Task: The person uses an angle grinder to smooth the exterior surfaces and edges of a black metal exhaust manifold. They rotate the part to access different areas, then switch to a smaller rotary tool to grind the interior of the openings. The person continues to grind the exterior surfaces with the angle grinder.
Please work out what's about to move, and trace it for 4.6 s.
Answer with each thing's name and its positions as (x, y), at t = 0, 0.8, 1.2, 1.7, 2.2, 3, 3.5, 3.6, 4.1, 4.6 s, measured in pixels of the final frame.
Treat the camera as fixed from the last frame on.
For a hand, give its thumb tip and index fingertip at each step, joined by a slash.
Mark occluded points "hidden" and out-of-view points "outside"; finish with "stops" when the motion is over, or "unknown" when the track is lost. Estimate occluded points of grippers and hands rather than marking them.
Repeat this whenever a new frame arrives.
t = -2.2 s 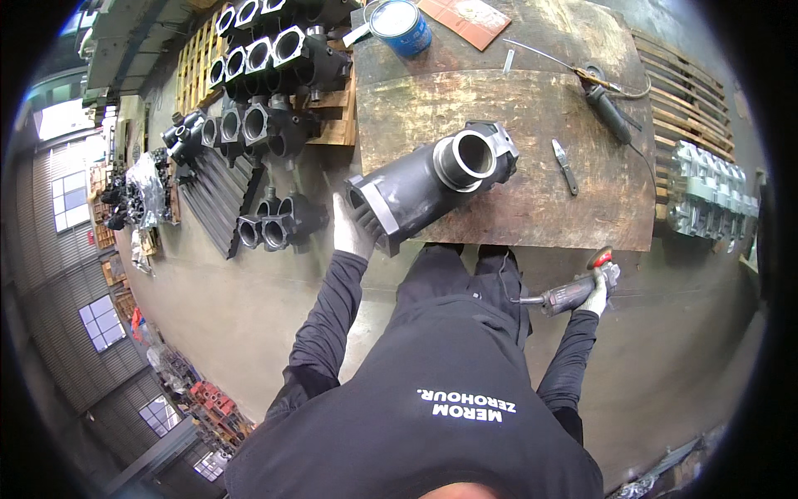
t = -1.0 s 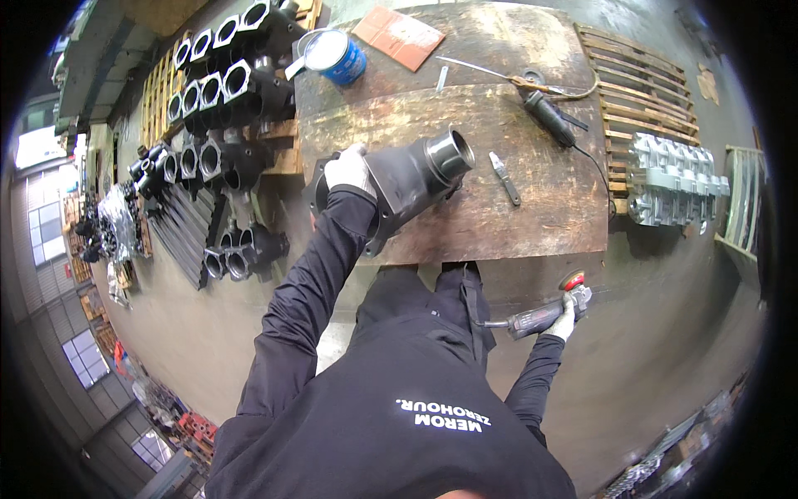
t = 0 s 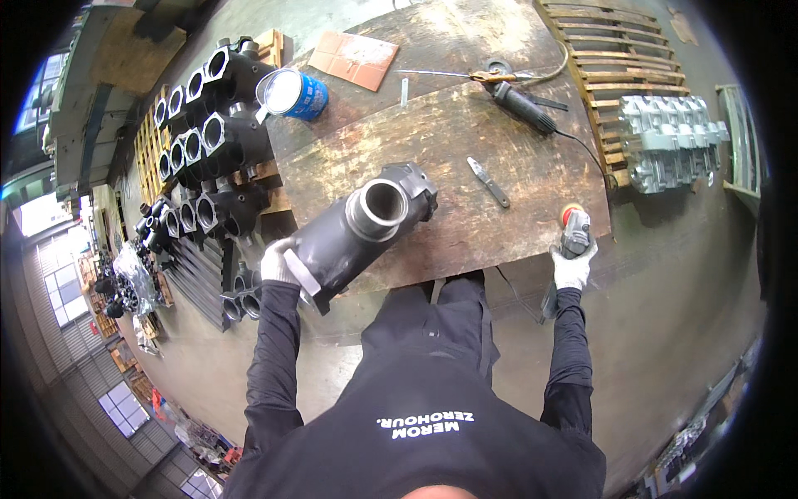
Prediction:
black metal exhaust manifold: (357, 235) (341, 200) (336, 207) (326, 224) (322, 218) (322, 211) stops
angle grinder with red disc: (570, 249) (537, 256) (531, 195) (523, 176) (529, 180) stops
black straight rotary die grinder: (521, 106) (521, 106) (521, 106) (521, 106) (517, 106) (436, 277) (374, 246) (370, 239) (381, 232) (366, 222)
left hand: (288, 238)/(298, 236) (281, 183)/(283, 185) (266, 168)/(264, 183) (246, 180)/(239, 193) (231, 183)/(209, 190) (440, 241)/(448, 234) (381, 207)/(401, 197) (372, 202)/(396, 189) (375, 199)/(404, 178) (358, 188)/(387, 171)
right hand: (554, 249)/(592, 235) (521, 267)/(559, 245) (536, 213)/(536, 178) (524, 191)/(515, 175) (532, 133)/(539, 110) (482, 313)/(475, 250) (392, 271)/(380, 221) (383, 262)/(370, 216) (400, 268)/(385, 217) (376, 255)/(364, 214)

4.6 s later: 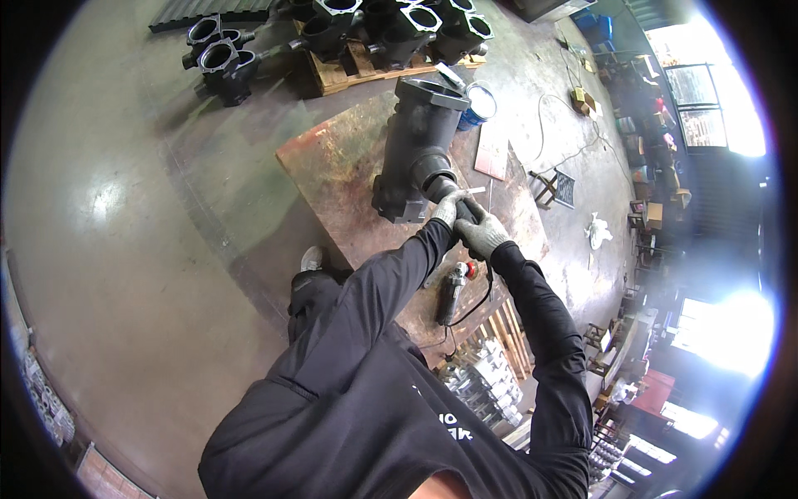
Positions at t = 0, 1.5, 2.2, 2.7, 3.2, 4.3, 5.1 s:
black straight rotary die grinder: (458, 205) (458, 202) (470, 230) (461, 215) (455, 207) (455, 205) (463, 229)
left hand: (467, 190)/(479, 209) (465, 186)/(477, 207) (474, 218)/(479, 227) (473, 202)/(480, 219) (465, 191)/(473, 206) (460, 191)/(467, 204) (469, 217)/(467, 223)
right hand: (459, 224)/(463, 202) (457, 219)/(461, 198) (472, 256)/(480, 230) (464, 236)/(468, 211) (457, 227)/(462, 204) (456, 224)/(459, 202) (464, 257)/(475, 231)

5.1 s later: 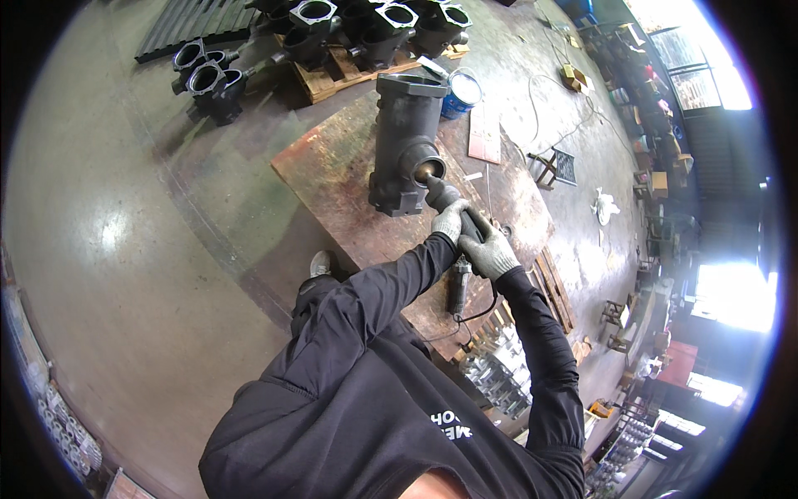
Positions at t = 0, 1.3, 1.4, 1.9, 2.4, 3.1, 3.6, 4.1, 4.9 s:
black straight rotary die grinder: (458, 213) (454, 208) (458, 214) (452, 201) (445, 196) (462, 213) (446, 193) (453, 203) (454, 201)
left hand: (463, 200)/(463, 208) (461, 199)/(454, 205) (464, 201)/(457, 207) (457, 191)/(458, 202) (447, 178)/(454, 192) (468, 201)/(471, 210) (449, 178)/(459, 193) (459, 187)/(464, 198) (460, 186)/(466, 196)
right hand: (460, 240)/(470, 214) (453, 232)/(462, 208) (459, 240)/(468, 215) (453, 225)/(461, 203) (442, 211)/(453, 194) (463, 237)/(473, 215) (443, 208)/(454, 191) (451, 220)/(464, 201) (452, 220)/(466, 199)

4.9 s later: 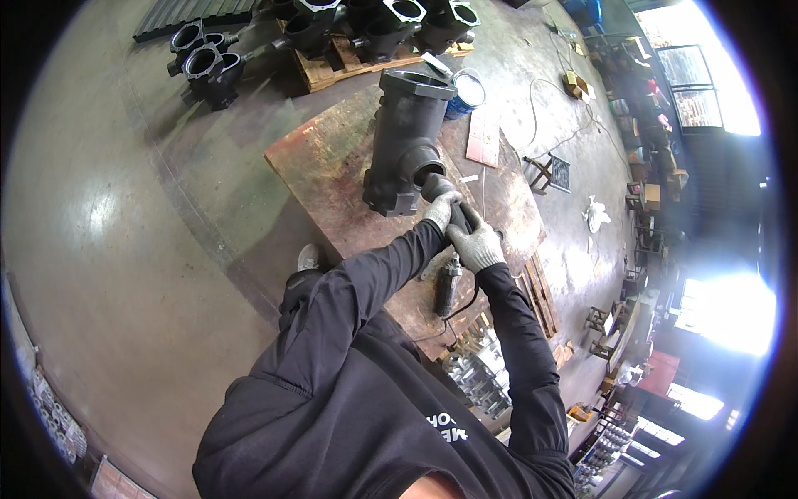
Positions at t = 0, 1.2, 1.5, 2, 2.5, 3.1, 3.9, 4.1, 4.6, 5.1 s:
left hand: (458, 191)/(464, 202) (467, 205)/(472, 214) (463, 199)/(470, 208) (449, 181)/(463, 197) (467, 205)/(471, 215) (459, 194)/(468, 211) (460, 193)/(467, 202) (468, 203)/(474, 214) (461, 197)/(466, 207) (455, 176)/(466, 191)
right hand: (449, 227)/(464, 206) (462, 245)/(475, 223) (458, 238)/(471, 215) (444, 215)/(455, 196) (463, 245)/(473, 222) (453, 230)/(462, 206) (458, 229)/(464, 206) (466, 241)/(472, 217) (461, 236)/(466, 210) (451, 215)/(454, 197)

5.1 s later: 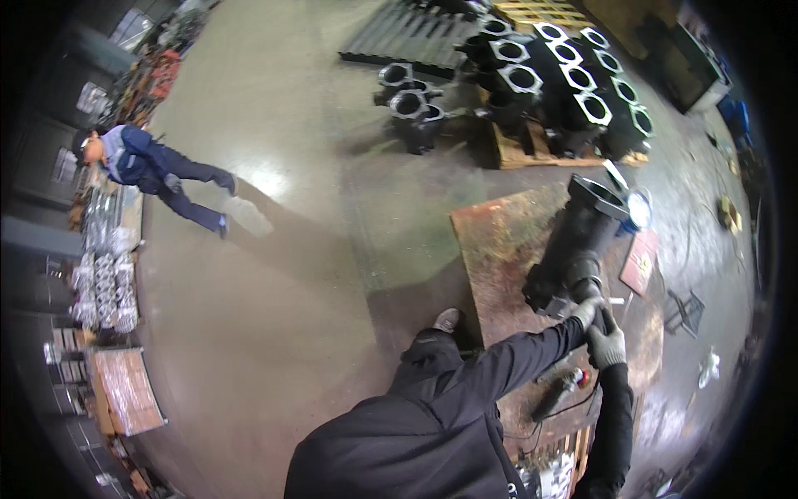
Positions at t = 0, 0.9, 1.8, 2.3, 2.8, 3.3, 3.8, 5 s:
black straight rotary die grinder: (595, 309) (594, 332) (587, 323) (591, 337) (586, 344) (582, 312) (588, 332) (581, 328)
left hand: (605, 293)/(609, 311) (603, 321)/(604, 330) (595, 313)/(595, 319) (601, 324)/(599, 330) (599, 329)/(597, 337) (591, 295)/(590, 314) (598, 318)/(595, 321) (590, 316)/(585, 323)
right hand: (590, 329)/(598, 314) (589, 358)/(604, 337) (582, 344)/(596, 326) (585, 356)/(601, 338) (584, 363)/(599, 345) (580, 324)/(591, 312) (586, 353)/(600, 333) (573, 350)/(593, 334)

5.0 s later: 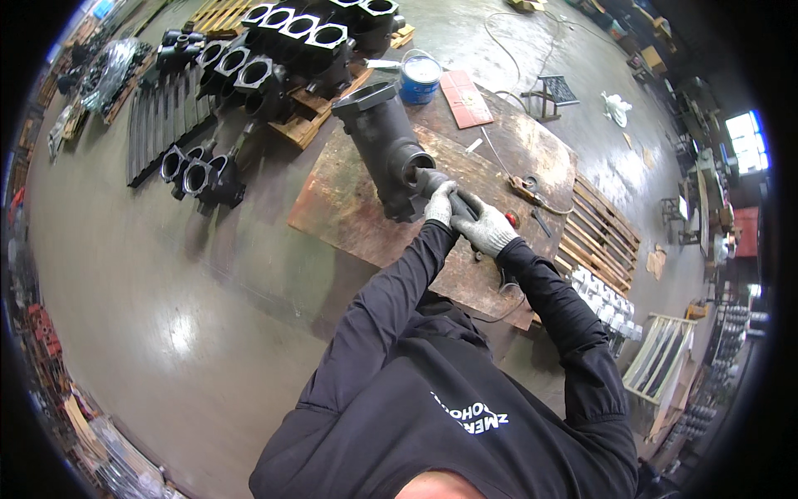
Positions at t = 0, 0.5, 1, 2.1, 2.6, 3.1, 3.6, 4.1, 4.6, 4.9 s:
black metal exhaust manifold: (388, 150) (388, 150) (388, 150) (388, 150) (388, 150) (388, 150) (388, 147) (388, 109) (390, 149) (389, 169)
black straight rotary die grinder: (451, 198) (498, 266) (589, 307) (520, 233) (530, 222) stops
left hand: (450, 183)/(454, 190) (512, 262)/(501, 266) (426, 247)/(419, 242) (545, 143)/(558, 92) (584, 144)/(613, 100) (465, 29)/outside (315, 31)/(301, 4) (364, 124)/(359, 106) (353, 116)/(346, 115) (342, 130)/(333, 139)
right hand: (453, 223)/(462, 193) (489, 304)/(515, 272) (587, 338)/(602, 311) (524, 251)/(535, 232) (540, 241)/(553, 227) (496, 271)/(508, 252) (436, 233)/(432, 238) (431, 219)/(422, 225) (421, 219)/(405, 219) (432, 214)/(413, 228)

